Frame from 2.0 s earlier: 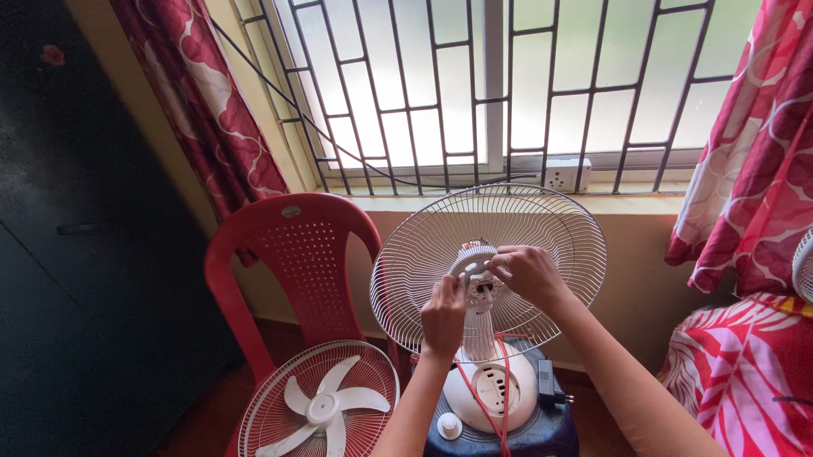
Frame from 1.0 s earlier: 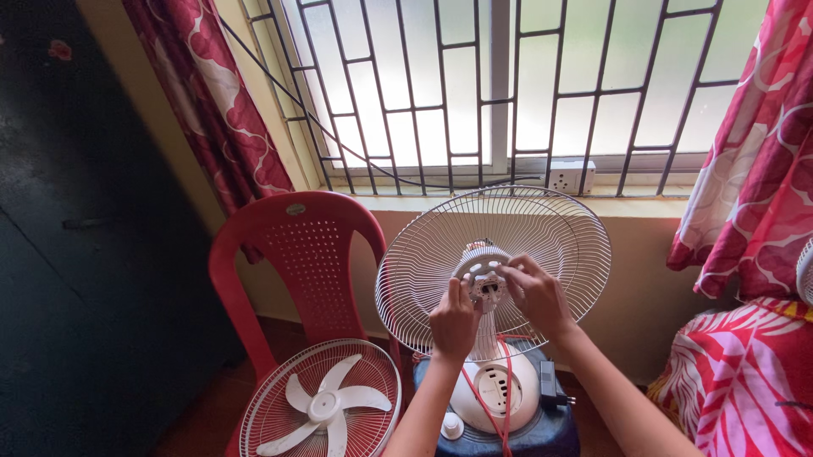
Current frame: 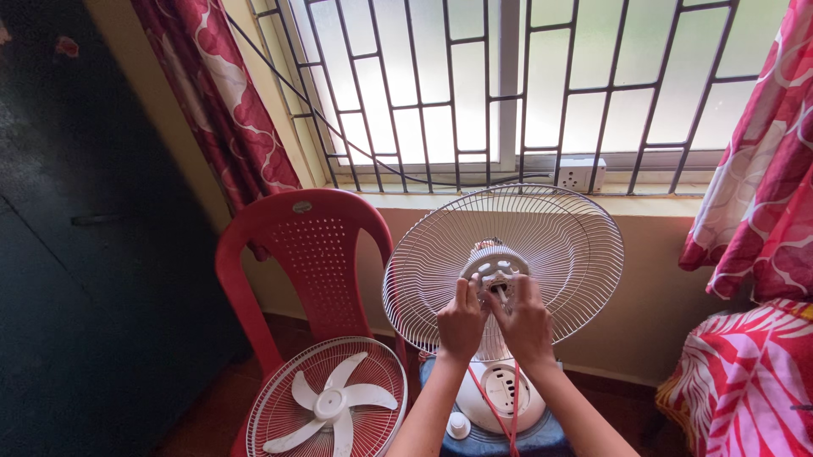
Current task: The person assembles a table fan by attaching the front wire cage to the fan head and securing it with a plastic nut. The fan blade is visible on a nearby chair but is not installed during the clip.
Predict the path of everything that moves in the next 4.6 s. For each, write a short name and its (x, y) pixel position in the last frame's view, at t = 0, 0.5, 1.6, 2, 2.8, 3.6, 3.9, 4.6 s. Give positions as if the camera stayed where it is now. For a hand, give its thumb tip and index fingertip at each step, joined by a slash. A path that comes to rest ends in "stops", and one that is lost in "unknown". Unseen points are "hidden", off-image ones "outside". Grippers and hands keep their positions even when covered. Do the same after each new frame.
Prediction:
right hand: (487, 295)/(514, 279) (487, 299)/(491, 274) (485, 294)/(505, 277) (485, 294)/(497, 277) (483, 298)/(502, 273) (484, 295)/(491, 277) (485, 295)/(508, 278) (490, 301)/(503, 275)

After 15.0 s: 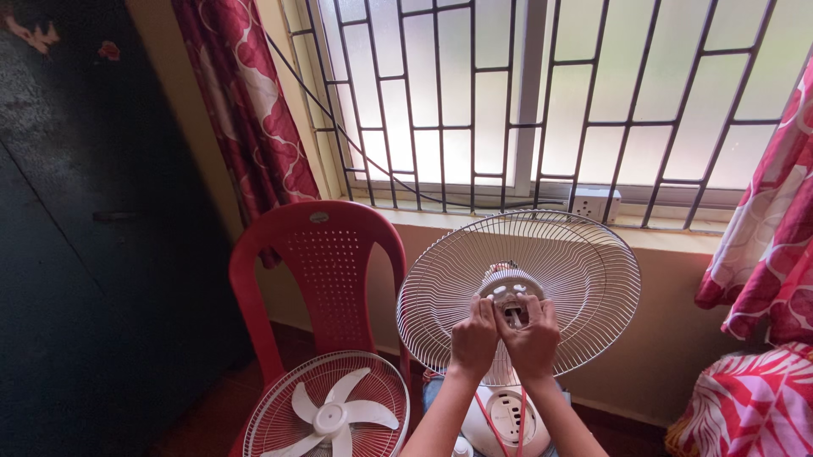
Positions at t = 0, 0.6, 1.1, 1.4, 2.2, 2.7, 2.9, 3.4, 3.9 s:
left hand: (491, 316)/(483, 301) (485, 318)/(482, 297) (486, 317)/(481, 298) (487, 318)/(482, 299) (416, 283)/(392, 266) (398, 291)/(404, 262) (464, 318)/(470, 306) (482, 312)/(484, 296) (481, 309)/(481, 296)
right hand: (496, 308)/(519, 299) (501, 319)/(508, 298) (498, 319)/(510, 295) (508, 331)/(523, 297) (501, 320)/(506, 298) (496, 316)/(507, 305) stops

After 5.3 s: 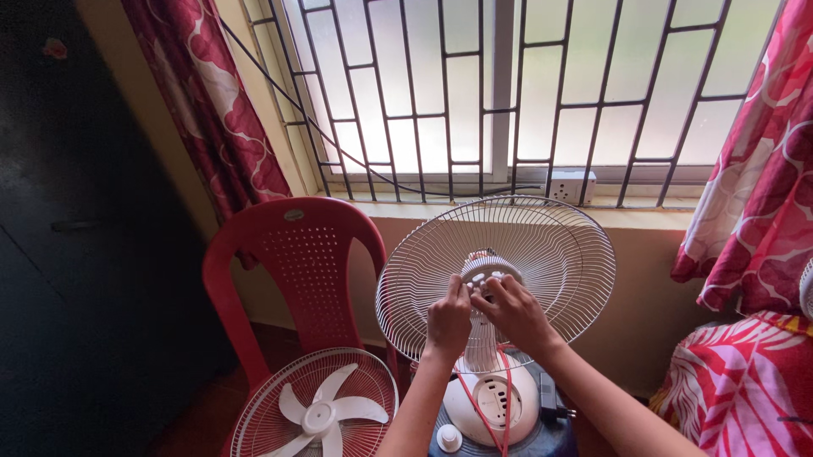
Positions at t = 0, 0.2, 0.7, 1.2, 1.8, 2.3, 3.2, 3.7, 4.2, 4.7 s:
right hand: (482, 305)/(475, 295) (480, 308)/(483, 289) (479, 305)/(492, 284) (477, 303)/(489, 288) (477, 305)/(490, 288) (478, 305)/(491, 290) (480, 303)/(491, 289) (485, 353)/(508, 314) (481, 305)/(481, 288) (479, 307)/(485, 296)

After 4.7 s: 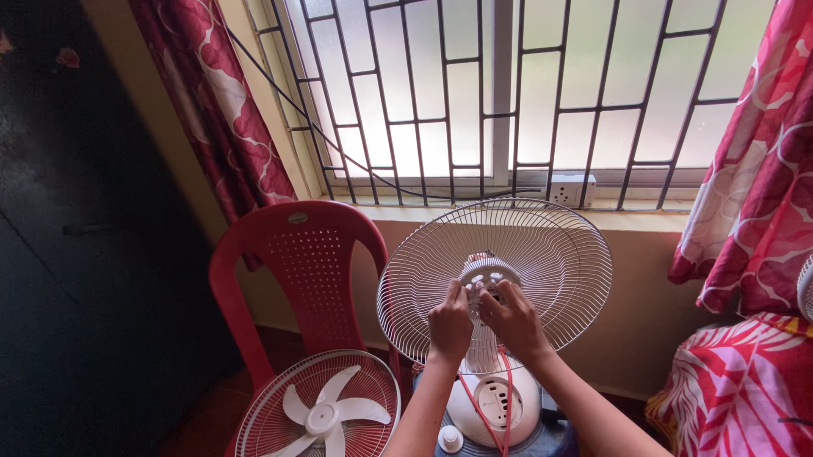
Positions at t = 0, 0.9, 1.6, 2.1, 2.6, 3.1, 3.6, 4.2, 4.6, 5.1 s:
left hand: (464, 299)/(463, 292) (462, 300)/(461, 293) (461, 301)/(459, 293) (465, 299)/(462, 293) (465, 298)/(461, 292) (465, 298)/(463, 291) (460, 303)/(462, 288) (443, 340)/(421, 313) (410, 360)/(381, 334) (385, 325)/(362, 292)
right hand: (478, 308)/(484, 297) (478, 310)/(477, 289) (474, 310)/(483, 296) (474, 307)/(490, 292) (476, 304)/(490, 290) (479, 306)/(492, 286) (508, 328)/(523, 297) (568, 383)/(587, 340) (556, 389)/(571, 339) (474, 309)/(484, 287)

